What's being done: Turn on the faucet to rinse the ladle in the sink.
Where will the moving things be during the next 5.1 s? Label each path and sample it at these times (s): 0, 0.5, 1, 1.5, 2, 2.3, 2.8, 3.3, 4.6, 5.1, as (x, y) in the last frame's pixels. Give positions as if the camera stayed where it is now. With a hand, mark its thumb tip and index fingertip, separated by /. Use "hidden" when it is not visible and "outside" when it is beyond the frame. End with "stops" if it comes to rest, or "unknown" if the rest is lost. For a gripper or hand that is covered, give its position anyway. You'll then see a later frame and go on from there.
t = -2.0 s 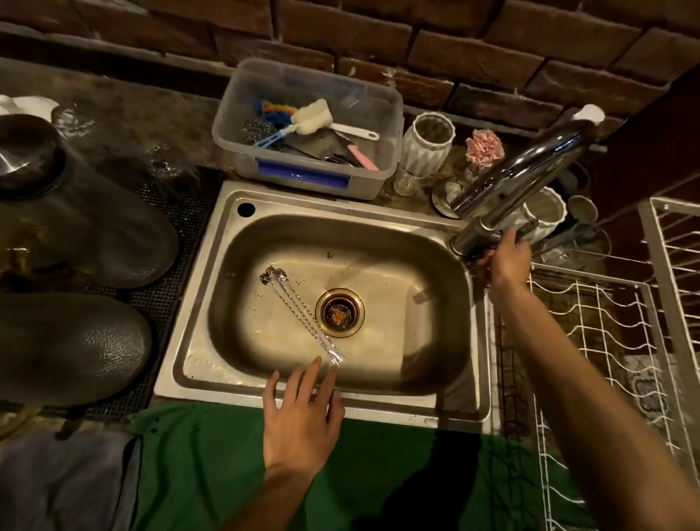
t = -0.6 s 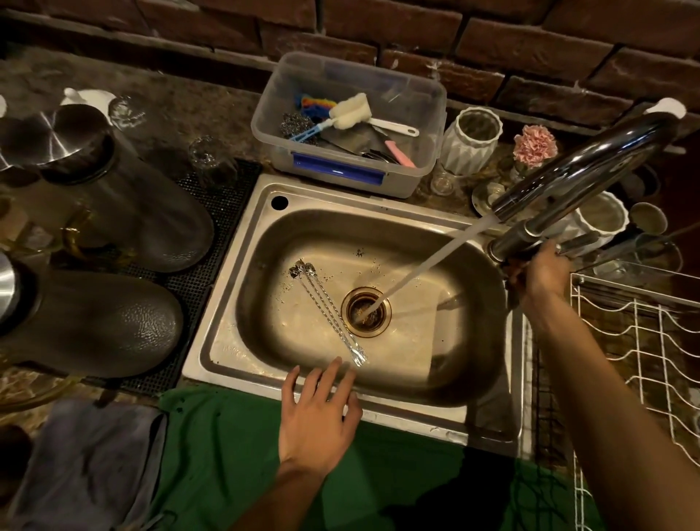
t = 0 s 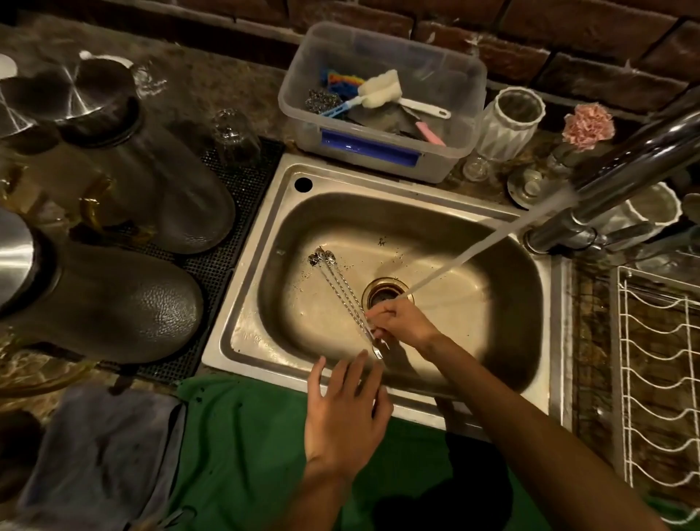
twisted metal bar spoon: (353, 301) (353, 301) (357, 293) (379, 293) (396, 290) (404, 300) (427, 321) (440, 335) (428, 308) (419, 286)
left hand: (384, 395)/(375, 371) (386, 394)/(376, 371) (385, 391)/(375, 367) (370, 345)/(367, 318) (391, 289)/(400, 280) (398, 294)/(404, 285) (408, 300)/(421, 296) (417, 301)/(428, 297) (424, 273)/(425, 269) (425, 273)/(424, 261)
right hand: (377, 320)/(369, 322) (361, 298)/(359, 306) (366, 299)/(366, 303) (390, 302)/(388, 315) (414, 307)/(405, 304) (420, 316)/(412, 317) (440, 338)/(435, 332) (457, 371)/(451, 357) (438, 343)/(420, 338) (427, 310)/(412, 297)

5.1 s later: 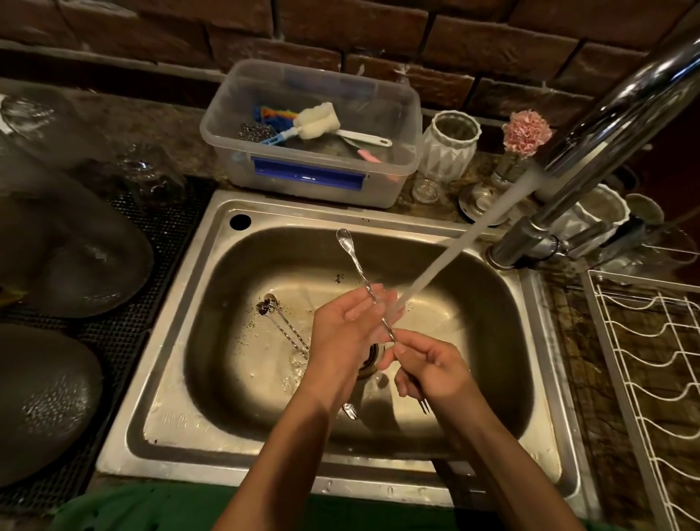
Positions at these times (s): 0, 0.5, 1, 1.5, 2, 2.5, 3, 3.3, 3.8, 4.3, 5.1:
twisted metal bar spoon: (384, 321) (367, 278) (357, 267) (366, 284) (396, 331) (418, 374) (459, 394) (452, 386) (400, 341) (375, 328) (399, 335)
left hand: (388, 302)/(385, 289) (369, 264)/(365, 246) (355, 250)/(350, 238) (363, 263)/(350, 256) (378, 297)/(373, 292) (378, 313)/(386, 311) (402, 319)/(400, 310) (398, 305)/(407, 302) (385, 304)/(385, 296) (355, 318)/(361, 311) (291, 335)/(297, 329)
right hand: (397, 348)/(378, 335) (420, 276)/(371, 295) (382, 285)/(363, 286) (385, 314)/(366, 306) (411, 363)/(392, 345) (442, 413)/(418, 408) (490, 461)/(478, 434) (477, 458)/(463, 425) (416, 374)/(409, 369) (388, 339)/(383, 337) (397, 339)/(406, 337)

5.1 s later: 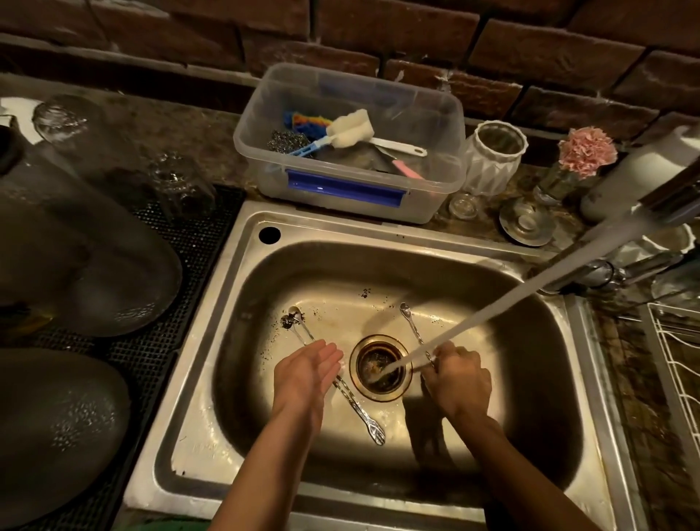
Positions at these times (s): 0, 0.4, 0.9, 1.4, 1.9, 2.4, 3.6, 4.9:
twisted metal bar spoon: (337, 378) (337, 378) (341, 365) (376, 363) (407, 381) (455, 426) (489, 456) (421, 326)
left hand: (318, 355)/(324, 348) (290, 363)/(299, 349) (291, 367)/(298, 352) (371, 356)/(375, 346) (393, 360)/(398, 351) (417, 372)/(426, 367) (427, 362)/(433, 355) (416, 316)/(421, 294)
right hand: (428, 362)/(436, 359) (334, 375)/(340, 385) (351, 371)/(350, 384) (386, 372)/(380, 380) (416, 392)/(414, 399) (465, 435)/(463, 444) (519, 527)/(515, 523) (452, 331)/(420, 356)

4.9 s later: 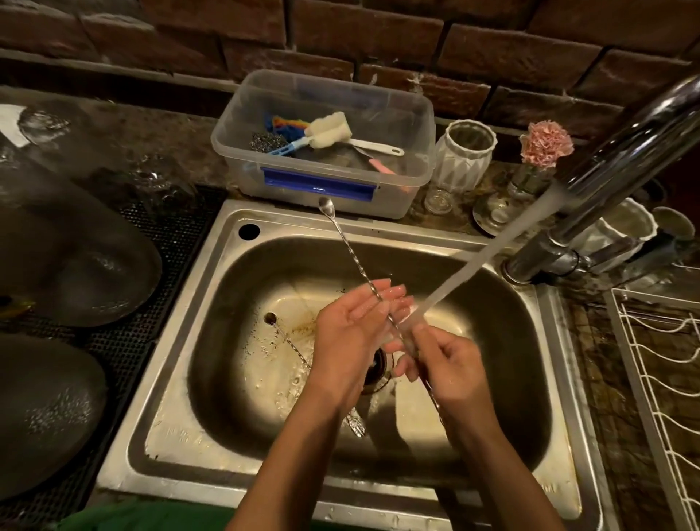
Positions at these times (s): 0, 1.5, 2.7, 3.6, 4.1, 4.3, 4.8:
twisted metal bar spoon: (385, 311) (425, 379) (391, 377) (406, 352) (411, 365) stops
twisted metal bar spoon: (307, 366) (307, 366) (307, 366) (307, 366) (321, 373) (335, 366) (363, 355)
left hand: (384, 303)/(389, 283) (388, 325)/(397, 322) (367, 343)/(378, 339) (330, 367)/(344, 367) (273, 350)/(291, 347) (276, 355)/(294, 352) (357, 355)/(364, 343)
right hand: (417, 316)/(388, 341) (450, 409)/(431, 407) (411, 395)/(399, 395) (414, 363)/(413, 353) (316, 373)/(322, 375) (331, 365)/(334, 372) (368, 367)/(369, 370)

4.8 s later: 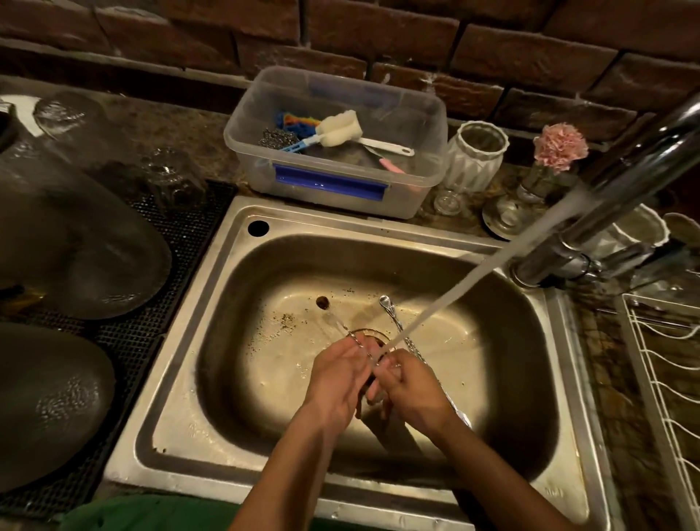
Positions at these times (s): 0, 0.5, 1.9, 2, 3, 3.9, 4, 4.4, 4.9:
twisted metal bar spoon: (369, 355) (393, 376) (437, 410) (439, 422) (405, 354) (370, 275) (367, 270) (360, 272) (395, 318)
left hand: (364, 354)/(371, 342) (382, 354)/(390, 345) (398, 352)/(406, 340) (391, 347)/(399, 340) (395, 315)/(400, 305) (383, 281)/(382, 262) (378, 273)/(377, 254) (366, 273)/(370, 253) (392, 305)/(399, 291)
right hand: (375, 367)/(376, 369) (401, 392)/(402, 388) (485, 521)/(452, 489) (463, 505)/(449, 491) (426, 399)/(407, 403) (453, 289)/(381, 312) (448, 283)/(376, 308) (431, 286)/(376, 308) (423, 352)/(409, 344)

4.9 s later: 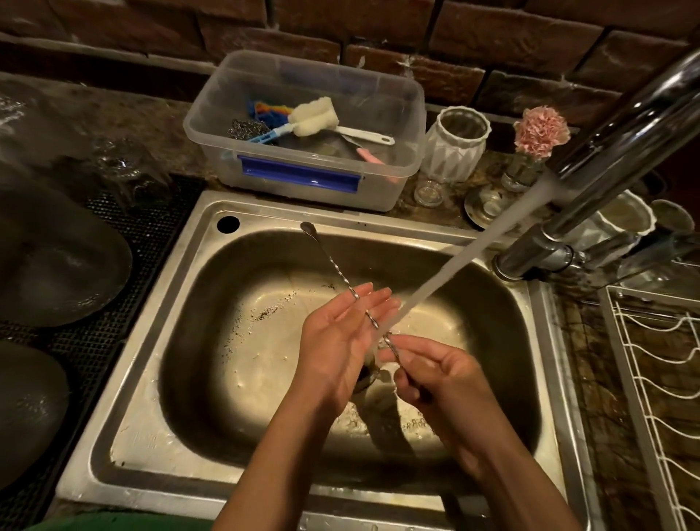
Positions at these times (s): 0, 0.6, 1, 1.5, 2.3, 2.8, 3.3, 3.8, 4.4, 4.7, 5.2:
chrome faucet lever: (608, 246) (608, 246) (608, 246) (608, 246) (608, 246) (608, 246) (608, 246) (608, 246) (608, 246) (608, 246) (587, 245)
twisted metal bar spoon: (370, 316) (396, 378) (420, 396) (406, 387) (402, 350) (405, 350) (403, 352) (409, 358) stops
left hand: (366, 303)/(374, 289) (354, 316)/(372, 310) (374, 325)/(384, 318) (366, 326)/(369, 318) (345, 346)/(360, 350) (340, 355)/(354, 353) (344, 353)/(357, 352) (338, 348)/(353, 345) (321, 365)/(341, 366) (311, 384)/(321, 403) (310, 474)/(309, 464)
right hand: (398, 353)/(383, 344) (439, 444)/(425, 435) (449, 497)/(445, 468) (449, 455)/(436, 457) (407, 352)/(403, 353) (411, 357)/(407, 355) (407, 353)/(408, 352) (338, 350)/(331, 350) (425, 355)/(414, 348) (547, 286)/(541, 280) (590, 222)/(576, 198)

